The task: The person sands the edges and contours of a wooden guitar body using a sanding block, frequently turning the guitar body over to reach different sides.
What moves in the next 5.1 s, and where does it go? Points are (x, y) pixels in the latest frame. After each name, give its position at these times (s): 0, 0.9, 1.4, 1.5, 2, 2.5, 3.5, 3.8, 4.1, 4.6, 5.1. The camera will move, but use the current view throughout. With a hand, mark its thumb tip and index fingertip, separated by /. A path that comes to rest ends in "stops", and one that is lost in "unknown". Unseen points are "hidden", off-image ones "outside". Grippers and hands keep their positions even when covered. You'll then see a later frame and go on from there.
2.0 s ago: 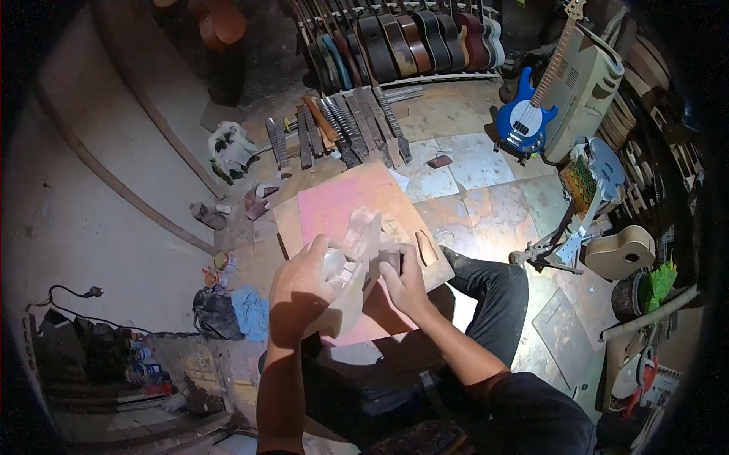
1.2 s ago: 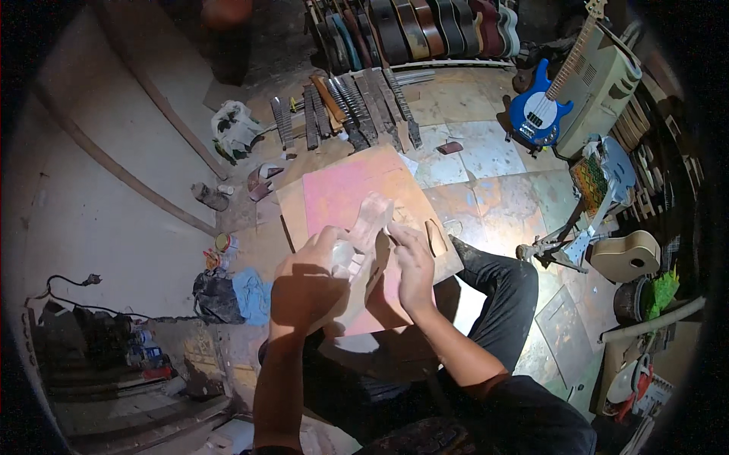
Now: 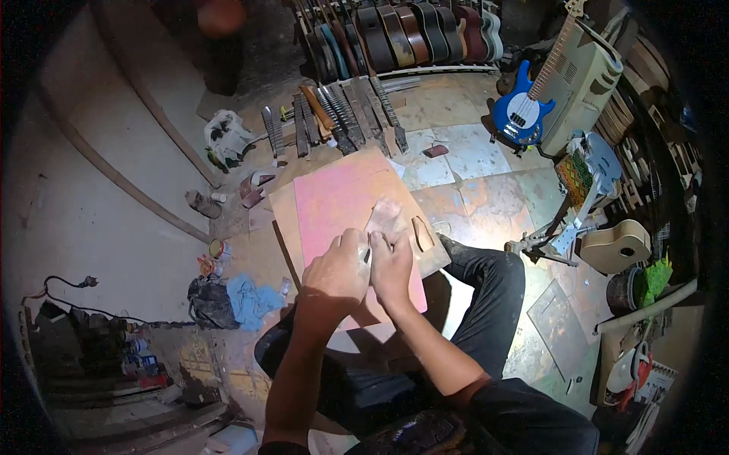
unfinished wooden guitar body: (370, 246) (356, 254) (351, 255) (347, 256) (350, 256) (341, 251) (326, 252) (330, 253) (330, 251) (322, 248) (317, 247)
dark sandpaper piece: (374, 237) (383, 237) (360, 247) (358, 246) (389, 240) (355, 232) (342, 255) (363, 270) (357, 227) (334, 237) (329, 236)
left hand: (362, 261)/(350, 245) (339, 257)/(338, 229) (339, 257)/(333, 238) (338, 256)/(333, 236) (333, 255)/(330, 230) (329, 254)/(326, 227) (316, 242)/(306, 222) (315, 242)/(298, 220) (315, 244)/(297, 220) (307, 240)/(292, 221) (306, 244)/(289, 223)
right hand: (372, 234)/(376, 238) (388, 235)/(385, 233) (351, 254)/(356, 240) (352, 252)/(357, 242) (382, 230)/(378, 230) (351, 221)/(363, 220) (344, 246)/(356, 249) (362, 270)/(367, 266) (357, 241)/(359, 224) (340, 243)/(335, 229) (340, 238)/(334, 225)

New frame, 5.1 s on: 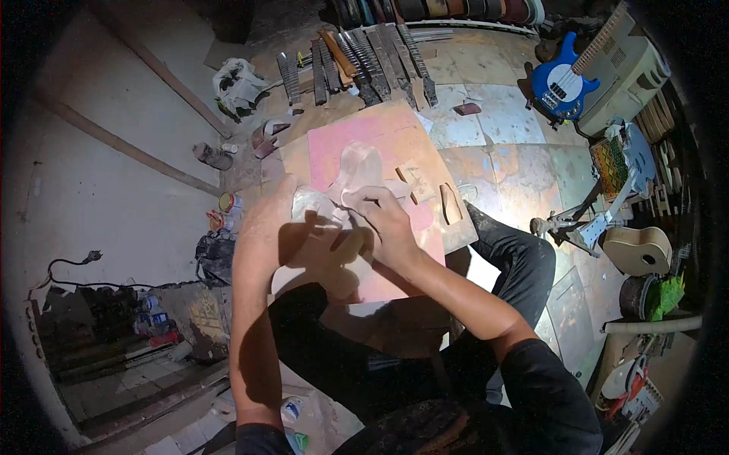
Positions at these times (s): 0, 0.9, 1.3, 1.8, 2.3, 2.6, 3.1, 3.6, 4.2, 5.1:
dark sandpaper piece: (346, 207) (347, 204) (356, 204) (355, 200) (359, 198) (356, 201) (354, 198) (361, 204) (373, 221) (370, 176)
left hand: (318, 219)/(299, 191) (306, 203)/(291, 191) (308, 203)/(293, 190) (302, 201)/(292, 190) (311, 202)/(296, 190) (309, 203)/(294, 192) (308, 205)/(295, 193) (317, 209)/(299, 194) stops
right hand: (360, 210)/(353, 195) (361, 205)/(351, 187) (359, 204)/(353, 188) (363, 211)/(353, 187) (366, 211)/(358, 193) (361, 208)/(352, 194) (360, 206)/(351, 188) (366, 211)/(358, 202) (389, 233)/(361, 193) (376, 193)/(367, 178)

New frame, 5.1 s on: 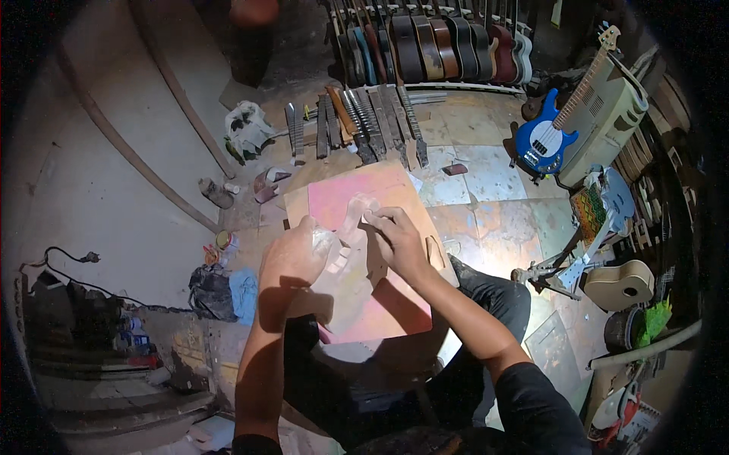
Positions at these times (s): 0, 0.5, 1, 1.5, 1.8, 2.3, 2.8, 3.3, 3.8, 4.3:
unfinished wooden guitar body: (344, 257) (346, 264) (358, 267) (369, 266) (377, 265) (381, 265) (375, 269) (374, 272) (363, 271) (366, 270)
dark sandpaper piece: (368, 223) (371, 239) (371, 251) (376, 249) (383, 256) (383, 257) (381, 245) (381, 240) (373, 252) (375, 236)
left hand: (323, 244)/(309, 230) (334, 248)/(317, 235) (348, 254)/(330, 243) (362, 262)/(343, 253) (370, 266)/(351, 259) (368, 269)/(351, 258) (369, 266)/(350, 254) (364, 261)/(347, 255) (352, 256)/(336, 243) (354, 254)/(338, 243)
right hand: (372, 238)/(366, 224) (377, 253)/(368, 229) (386, 262)/(365, 235) (389, 258)/(368, 233) (394, 263)/(377, 241) (393, 272)/(373, 245) (398, 265)/(380, 238) (396, 259)/(376, 234) (385, 263)/(370, 234) (389, 252)/(367, 227)

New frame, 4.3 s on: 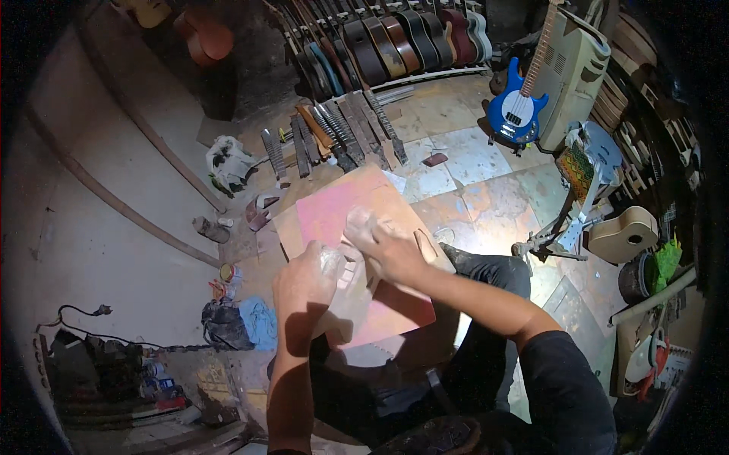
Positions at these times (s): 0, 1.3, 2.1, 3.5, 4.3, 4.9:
unfinished wooden guitar body: (349, 275) (357, 281) (350, 302) (389, 336) (398, 342) (397, 341)
dark sandpaper piece: (352, 241) (405, 208) (414, 219) (454, 273) (461, 267) (460, 264)
left hand: (333, 262)/(318, 255) (345, 284)/(332, 270) (316, 319)/(312, 309) (393, 384)/(365, 368) (379, 317)/(380, 298) (348, 312)/(350, 298)
right hand: (369, 254)/(342, 235) (391, 227)/(406, 192) (406, 247)/(412, 211) (456, 305)/(454, 262) (455, 299)/(461, 259) (458, 295)/(464, 256)

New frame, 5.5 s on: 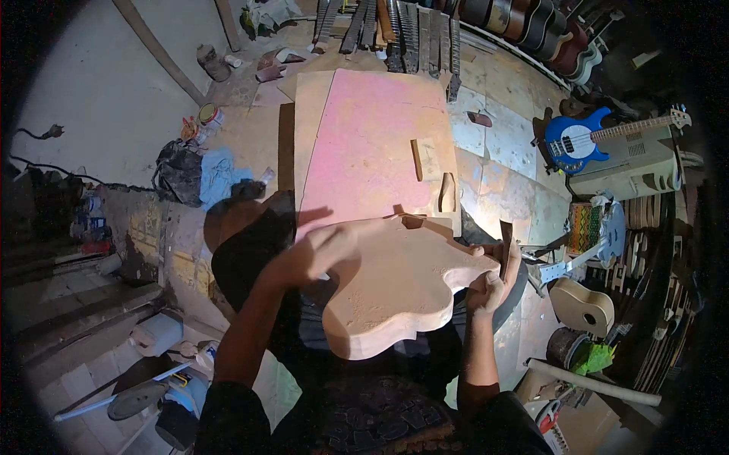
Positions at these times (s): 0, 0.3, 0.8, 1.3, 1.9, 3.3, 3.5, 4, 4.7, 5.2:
unfinished wooden guitar body: (396, 279) (395, 282) (402, 275) (404, 268) (395, 255) (440, 200) (438, 189) (419, 224) (393, 280) (393, 280)
dark sandpaper piece: (506, 239) (506, 237) (514, 227) (521, 220) (526, 202) (409, 158) (407, 157) (414, 180) (413, 163) (440, 253)
rectangular wooden sanding block: (425, 159) (425, 159) (425, 159) (425, 159) (425, 159) (424, 160) (420, 156) (466, 144) (438, 177) (449, 249)
left hand: (348, 252)/(364, 234) (343, 256)/(350, 240) (348, 267)/(351, 247) (391, 300)/(365, 272) (409, 308)/(354, 278) (369, 187)/(358, 168) (368, 177)/(355, 151) (366, 193)/(361, 175) (403, 180)/(369, 134) (411, 253)/(387, 137)
right hand: (491, 270)/(505, 233) (492, 269)/(506, 230) (499, 256)/(508, 225) (505, 255)/(517, 220) (511, 229)/(521, 196) (421, 160)/(437, 148) (415, 165)/(433, 146) (509, 164)/(466, 106) (453, 175)/(413, 152) (490, 256)/(442, 203)

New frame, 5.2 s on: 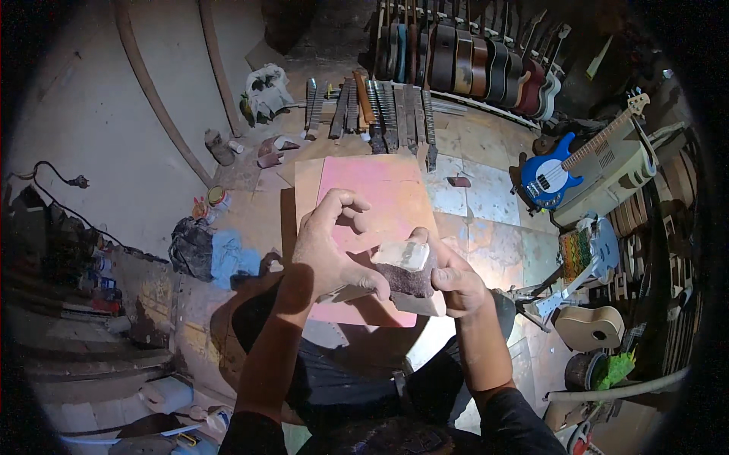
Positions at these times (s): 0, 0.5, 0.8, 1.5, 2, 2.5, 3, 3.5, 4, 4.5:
unfinished wooden guitar body: (362, 291) (365, 275) (382, 248) (406, 254) (410, 250) (419, 248) (419, 243) (436, 246) (436, 239) (443, 232)
dark sandpaper piece: (403, 280) (450, 258) (448, 265) (401, 271) (398, 279) (395, 288) (398, 285) (420, 281) (424, 268) (421, 284)
rectangular wooden sanding block: (406, 273) (443, 265) (446, 269) (408, 277) (405, 289) (401, 301) (407, 301) (434, 288) (439, 276) (427, 275)
left hand: (388, 288)/(362, 209) (352, 292)/(334, 252) (368, 273)/(355, 247) (389, 293)/(383, 255) (393, 280)/(385, 243) (383, 295)/(389, 249) (398, 279)/(387, 241) (437, 283)/(419, 235) (433, 275)/(421, 230) (412, 267)/(407, 224)
right hand: (436, 273)/(402, 248) (451, 262)/(450, 239) (445, 272)/(452, 243) (395, 294)/(416, 264) (395, 293)/(416, 265) (393, 298)/(416, 269) (404, 305)/(421, 269) (431, 297)/(439, 259) (432, 284)/(447, 249) (417, 283)/(445, 256)

